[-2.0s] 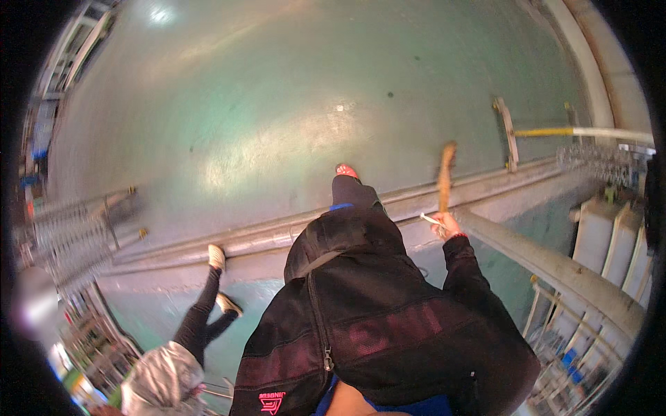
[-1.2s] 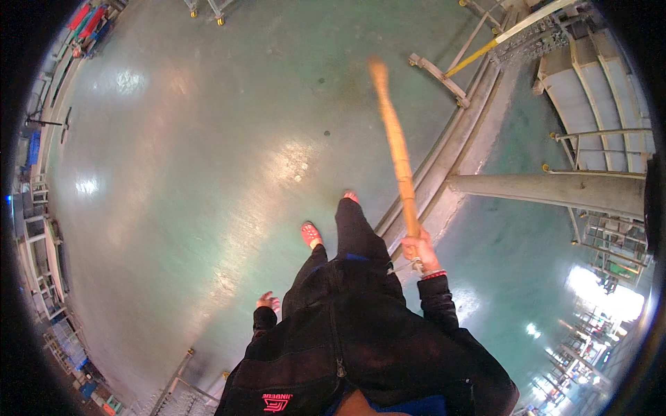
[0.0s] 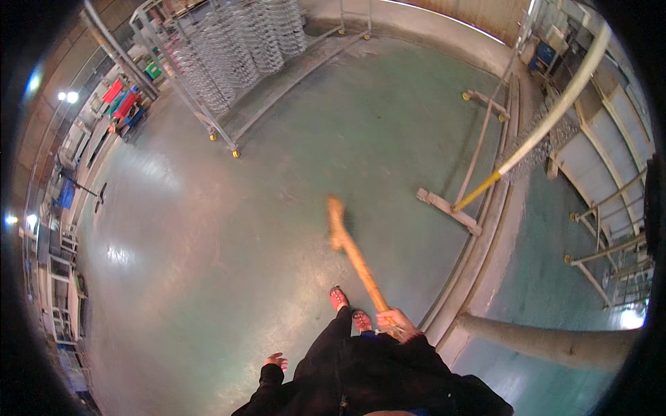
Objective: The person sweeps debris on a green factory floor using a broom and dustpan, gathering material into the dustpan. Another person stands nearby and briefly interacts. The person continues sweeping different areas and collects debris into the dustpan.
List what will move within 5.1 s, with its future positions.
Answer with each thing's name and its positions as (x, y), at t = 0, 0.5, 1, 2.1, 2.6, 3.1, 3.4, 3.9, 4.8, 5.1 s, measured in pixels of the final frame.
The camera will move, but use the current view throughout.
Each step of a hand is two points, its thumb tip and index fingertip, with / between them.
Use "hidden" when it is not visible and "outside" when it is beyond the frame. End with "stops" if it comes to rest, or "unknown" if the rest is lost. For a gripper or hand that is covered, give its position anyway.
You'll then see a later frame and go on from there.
straw broom: (357, 262) (432, 251) (320, 227) outside outside outside (515, 411) outside outside outside
long-handled dustpan: hidden hidden outside outside outside outside outside outside outside (283, 365)
left hand: (283, 359)/(281, 353) (291, 334)/(292, 332) (327, 301)/(328, 299) outside outside outside outside outside outside outside
right hand: (378, 315)/(383, 317) (432, 241)/(429, 244) (356, 217)/(354, 217) outside outside outside outside outside outside outside/(285, 415)

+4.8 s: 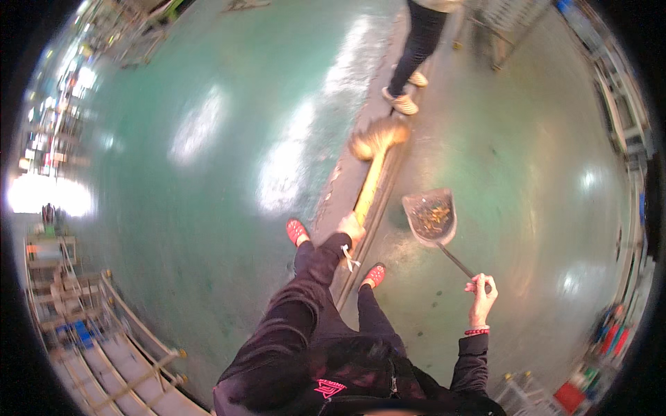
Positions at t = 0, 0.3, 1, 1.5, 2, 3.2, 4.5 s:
straw broom: (370, 185) (442, 232) (460, 237) (458, 192) (523, 258) (546, 314) outside
long-handled dustpan: (431, 218) (475, 280) (425, 341) (389, 353) (373, 355) (380, 362) outside
left hand: (358, 227)/(354, 217) (418, 260)/(415, 258) (448, 256)/(444, 258) (442, 226)/(440, 223) (507, 264)/(506, 261) (537, 329)/(535, 328) outside
right hand: (483, 275)/(477, 281) (503, 345)/(495, 347) (447, 410)/(440, 406) outside/(397, 414) outside outside outside

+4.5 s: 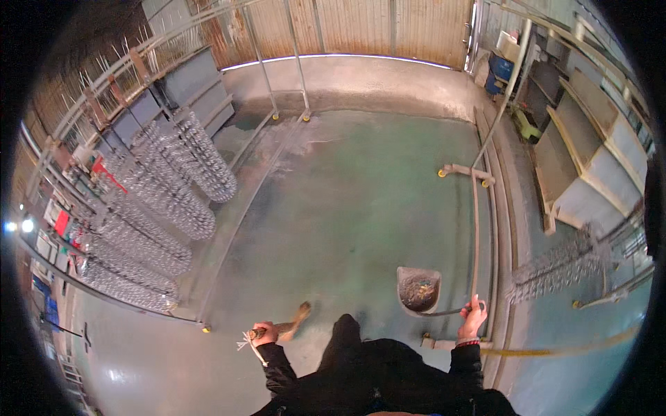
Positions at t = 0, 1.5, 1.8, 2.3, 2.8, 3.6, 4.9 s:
straw broom: (283, 329) (372, 73) (404, 61) (419, 59) (391, 57) (412, 48) (422, 42)
long-handled dustpan: (418, 291) (426, 93) (432, 84) (439, 78) (433, 72) (436, 58) (434, 52)
left hand: (251, 324)/(255, 325) (370, 82)/(368, 82) (397, 66)/(398, 69) (415, 62)/(414, 62) (391, 62)/(389, 63) (409, 48)/(408, 51) (417, 40)/(417, 43)
right hand: (479, 297)/(473, 305) (460, 95)/(457, 98) (455, 85)/(453, 89) (462, 78)/(459, 80) (457, 67)/(454, 71) (452, 57)/(450, 58) (447, 50)/(447, 51)

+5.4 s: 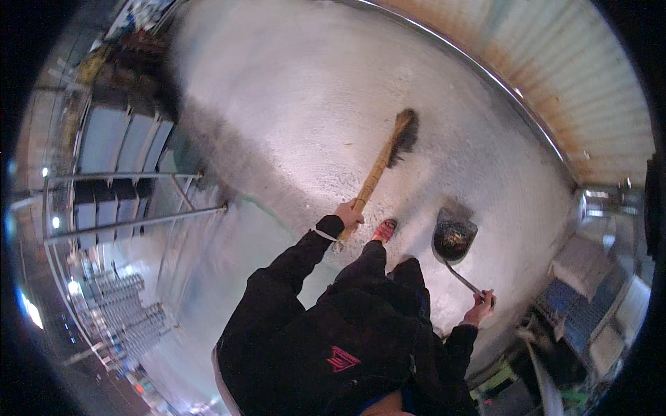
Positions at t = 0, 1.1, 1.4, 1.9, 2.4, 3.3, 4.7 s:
straw broom: (375, 175) (329, 143) (319, 109) (270, 112) (347, 89) (310, 94) (296, 204)
long-handled dustpan: (454, 236) (413, 109) (386, 71) (357, 48) (362, 46) (375, 39) (334, 36)
left hand: (362, 220)/(362, 201) (350, 159)/(348, 161) (335, 139)/(333, 141) (290, 139)/(286, 139) (351, 128)/(348, 126) (311, 133)/(309, 134) (315, 205)/(316, 210)
right hand: (492, 291)/(487, 293) (488, 104)/(488, 109) (447, 57)/(449, 63) (401, 36)/(407, 39) (398, 40)/(404, 42) (415, 36)/(422, 37) outside/(381, 3)

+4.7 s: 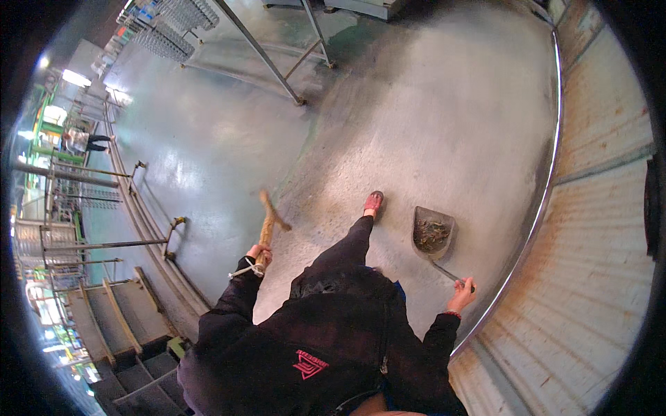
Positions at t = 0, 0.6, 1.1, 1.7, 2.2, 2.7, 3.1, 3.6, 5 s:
straw broom: (266, 231) (343, 127) (381, 88) (431, 88) (381, 35) (386, 37) (412, 23) (427, 47) (460, 48)
long-handled dustpan: (433, 234) (447, 156) (472, 115) (480, 105) (480, 106) (470, 92) (472, 87) (477, 87) (494, 71)
left hand: (268, 247)/(264, 248) (353, 148)/(350, 149) (371, 115)/(367, 111) (432, 104)/(430, 104) (387, 51)/(383, 50) (389, 48)/(385, 49) (396, 25)/(394, 29) (425, 56)/(424, 56) (438, 35)/(441, 42)
right hand: (472, 279)/(467, 281) (516, 197)/(511, 201) (527, 145)/(523, 149) (536, 131)/(531, 137) (529, 125)/(528, 130) (528, 102)/(532, 111) (513, 105)/(516, 107) (517, 108)/(515, 113) (502, 85)/(501, 86)

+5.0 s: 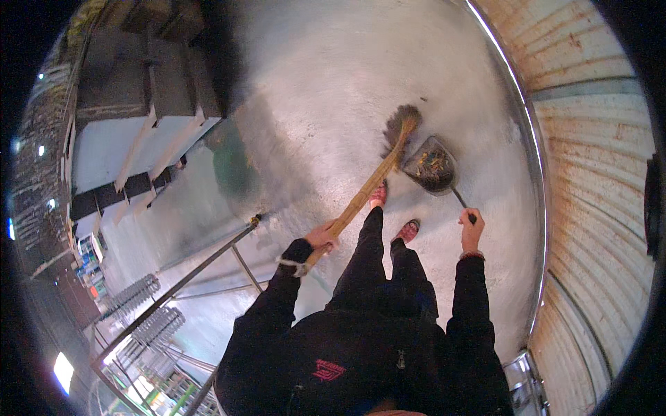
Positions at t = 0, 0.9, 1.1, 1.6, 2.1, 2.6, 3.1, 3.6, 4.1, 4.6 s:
straw broom: (364, 194) (375, 217) (359, 172) (452, 73) (422, 175) (425, 161) (404, 235) (350, 206) (379, 191) (460, 230)
long-handled dustpan: (431, 166) (453, 177) (458, 179) (474, 199) (474, 215) (472, 225) (472, 238) (471, 257) (464, 268) (450, 290)
left hand: (337, 244)/(340, 221) (312, 286)/(320, 254) (284, 251)/(291, 213) (410, 92)/(419, 75) (349, 182)/(372, 160) (379, 200)/(390, 176) (325, 281)/(343, 251) (327, 204)/(323, 210) (359, 182)/(361, 185) (443, 212)/(440, 217)
right hand: (464, 211)/(464, 214) (460, 218)/(463, 220) (470, 225)/(468, 229) (469, 255)/(466, 255) (456, 257)/(453, 258) (455, 256)/(459, 260) (453, 259)/(456, 258) (455, 273)/(455, 274) (442, 287)/(440, 285) (414, 316)/(409, 312)

